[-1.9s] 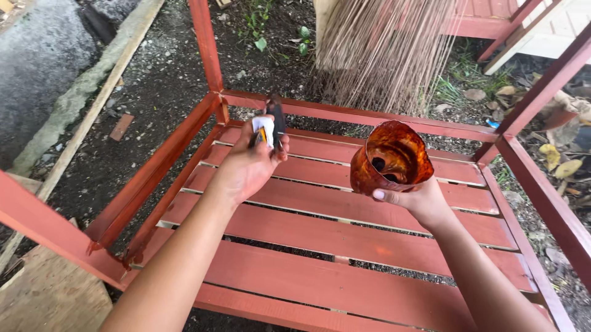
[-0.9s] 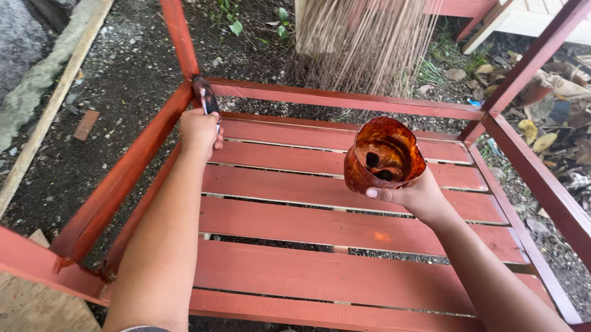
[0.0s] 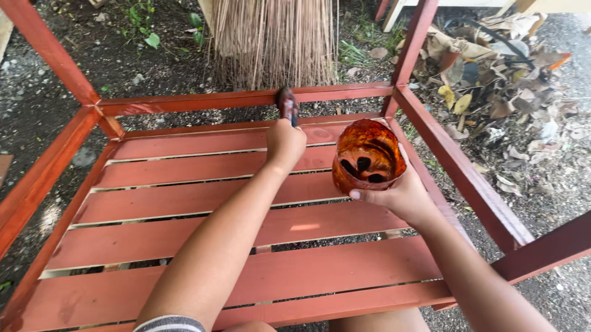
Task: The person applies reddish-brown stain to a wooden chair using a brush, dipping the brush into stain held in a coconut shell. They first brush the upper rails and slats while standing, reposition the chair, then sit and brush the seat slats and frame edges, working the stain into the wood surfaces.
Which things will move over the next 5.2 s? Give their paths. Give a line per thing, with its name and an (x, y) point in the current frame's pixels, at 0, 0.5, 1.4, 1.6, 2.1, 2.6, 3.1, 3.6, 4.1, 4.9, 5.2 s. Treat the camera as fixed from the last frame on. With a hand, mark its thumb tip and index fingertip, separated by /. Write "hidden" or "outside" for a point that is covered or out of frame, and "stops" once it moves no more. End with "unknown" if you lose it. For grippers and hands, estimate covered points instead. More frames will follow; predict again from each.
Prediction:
paintbrush with dark bristles and white wrapper: (289, 109) (172, 130) (120, 125) (147, 125) (133, 126) (149, 123) (120, 117) (261, 110) (360, 100) (261, 120) (278, 118)
stained cut plastic bottle cup: (368, 159) (363, 158) (327, 160) (313, 160) (312, 157) (310, 160) (322, 163) (380, 166) (405, 167) (399, 168) (395, 169)
left hand: (296, 125)/(294, 128) (175, 141)/(177, 137) (125, 131)/(124, 138) (151, 134)/(147, 146) (135, 143)/(132, 132) (156, 140)/(148, 127) (138, 125)/(133, 124) (272, 124)/(272, 117) (368, 115)/(364, 113) (258, 121)/(258, 118) (276, 122)/(277, 119)
right hand: (356, 193)/(369, 146) (349, 195)/(357, 150) (316, 199)/(327, 147) (305, 200)/(315, 145) (302, 198)/(314, 144) (303, 200)/(314, 141) (314, 201)/(325, 143) (362, 201)/(393, 153) (381, 196)/(421, 157) (375, 201)/(423, 165) (372, 200)/(419, 165)

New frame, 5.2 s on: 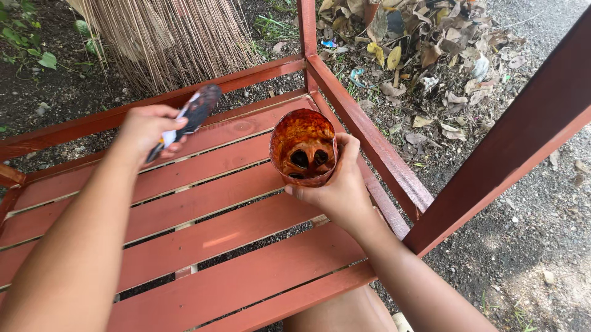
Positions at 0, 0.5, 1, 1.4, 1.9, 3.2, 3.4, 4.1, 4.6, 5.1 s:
paintbrush with dark bristles and white wrapper: (187, 118) (290, 88) (301, 85) (240, 101) (108, 145) (23, 158) (134, 127) (295, 91) (305, 102) (328, 152)
stained cut plastic bottle cup: (305, 148) (308, 147) (310, 146) (310, 147) (298, 153) (280, 172) (308, 174) (331, 206) (320, 212) (302, 235)
left hand: (185, 122)/(187, 119) (290, 92)/(287, 93) (306, 90)/(300, 94) (240, 105)/(238, 105) (99, 150)/(100, 143) (38, 160)/(32, 156) (157, 126)/(144, 129) (289, 105)/(289, 112) (295, 116)/(293, 112) (313, 164)/(318, 147)
right hand: (287, 187)/(330, 138) (289, 185)/(332, 137) (291, 183)/(334, 138) (292, 186)/(335, 134) (283, 193)/(318, 135) (269, 216)/(299, 153) (288, 216)/(327, 156) (306, 251)/(348, 183) (298, 256)/(344, 188) (273, 286)/(329, 214)

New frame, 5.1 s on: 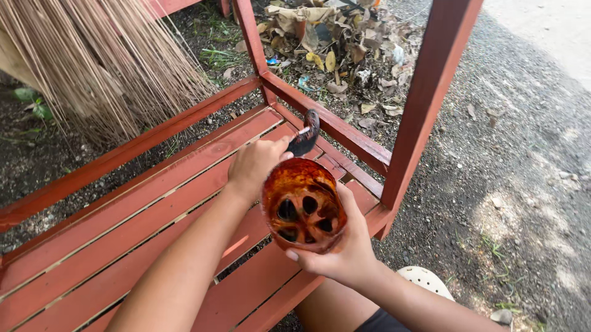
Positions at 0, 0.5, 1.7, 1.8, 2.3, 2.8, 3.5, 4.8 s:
paintbrush with dark bristles and white wrapper: (301, 141) (327, 167) (319, 171) (332, 173) (266, 122) (256, 105) (335, 178) (180, 170)
stained cut plastic bottle cup: (303, 205) (336, 238) (362, 248) (364, 246) (342, 226) (355, 210) (340, 246) (233, 171)
left hand: (291, 155)/(291, 140) (313, 180)/(313, 165) (305, 178)/(307, 159) (314, 180)/(316, 162) (256, 132)/(249, 129) (258, 112)/(252, 112) (317, 190)/(317, 182) (194, 188)/(181, 164)
right hand: (292, 253)/(319, 183) (323, 294)/(353, 217) (346, 298)/(381, 222) (347, 294)/(382, 219) (329, 271)/(358, 199) (343, 253)/(363, 187) (329, 294)/(350, 217) (229, 212)/(228, 141)

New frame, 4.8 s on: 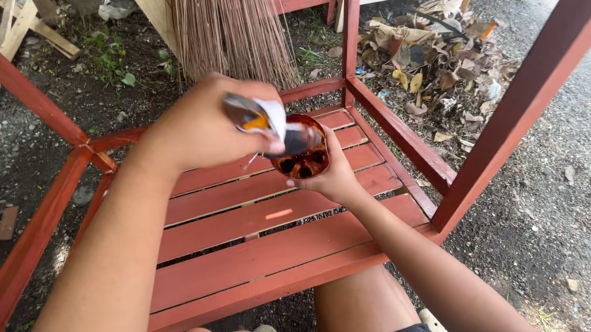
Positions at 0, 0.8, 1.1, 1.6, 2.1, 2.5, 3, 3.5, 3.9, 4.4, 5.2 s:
paintbrush with dark bristles and white wrapper: (274, 128) (305, 160) (291, 139) (301, 154) (212, 100) (161, 155) (249, 115) (315, 106) (293, 120) (143, 159) (187, 154)
stained cut plastic bottle cup: (303, 152) (314, 145) (305, 158) (306, 154) (313, 137) (313, 136) (374, 171) (377, 182) (382, 179) (324, 173) (312, 144)
left hand: (279, 146)/(276, 124) (300, 171)/(300, 157) (300, 161)/(294, 141) (303, 164)/(295, 156) (219, 101)/(203, 97) (168, 146)/(157, 144) (253, 108)/(245, 106) (318, 96)/(311, 101) (295, 112)/(288, 116) (143, 147)/(129, 151) (186, 154)/(185, 157)
right hand: (289, 185)/(307, 125) (298, 181)/(313, 126) (294, 187)/(304, 131) (297, 187)/(304, 135) (300, 167)/(318, 129) (301, 163)/(321, 126) (356, 203)/(380, 157) (357, 212)/(392, 162) (362, 209)/(392, 164) (309, 206)/(332, 160) (298, 173)/(319, 137)

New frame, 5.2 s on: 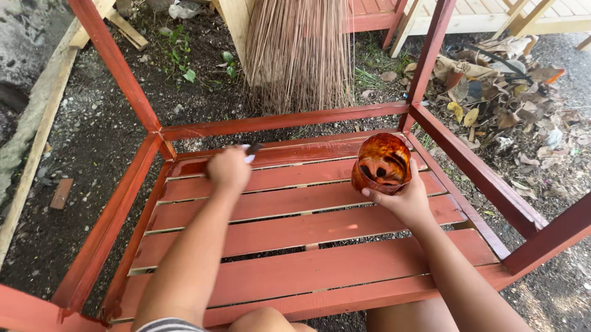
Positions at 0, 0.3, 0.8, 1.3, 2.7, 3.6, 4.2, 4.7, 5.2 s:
paintbrush with dark bristles and white wrapper: (244, 155) (214, 157) (201, 148) (182, 154) (213, 152) (256, 150) (276, 145) (388, 131) (276, 139)
stained cut plastic bottle cup: (382, 165) (376, 165) (384, 161) (387, 160) (405, 165) (410, 164) (423, 185) (434, 200) (443, 195)
left hand: (243, 155)/(241, 157) (215, 156)/(214, 157) (201, 148)/(198, 147) (186, 155)/(179, 151) (218, 141)/(206, 141) (268, 149)/(258, 142) (286, 143)/(277, 134) (395, 133)/(382, 129) (283, 133)/(274, 126)
right hand: (365, 192)/(388, 159) (360, 191)/(381, 156) (366, 186)/(391, 152) (369, 187)/(391, 154) (387, 192)/(413, 155) (392, 189)/(421, 156) (409, 213)/(432, 177) (418, 228)/(451, 186) (423, 223)/(451, 183)

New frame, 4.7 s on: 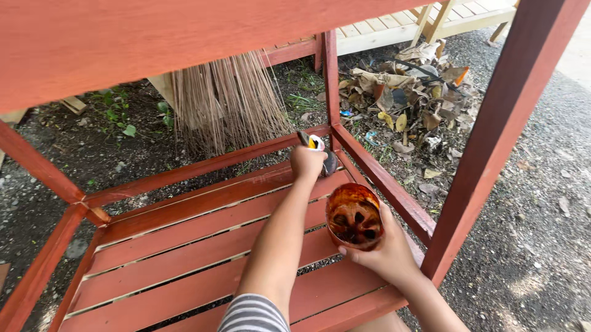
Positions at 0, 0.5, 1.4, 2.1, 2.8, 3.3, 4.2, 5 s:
paintbrush with dark bristles and white wrapper: (319, 152) (211, 181) (255, 168) (307, 152) (314, 144) (317, 151) (316, 151) (264, 166)
stained cut plastic bottle cup: (355, 218) (358, 212) (368, 217) (364, 222) (363, 223) (362, 223) (348, 232) (356, 222)
left hand: (325, 153)/(314, 151) (216, 173)/(207, 168) (261, 161)/(254, 161) (310, 146)/(305, 149) (316, 140)/(309, 142) (319, 143)/(314, 147) (322, 145)/(314, 144) (269, 163)/(262, 159)
right hand: (341, 249)/(369, 200) (343, 244)/(366, 199) (349, 248)/(372, 204) (348, 251)/(376, 209) (347, 251)/(376, 209) (346, 250)/(372, 209) (342, 265)/(363, 208) (344, 255)/(373, 205)

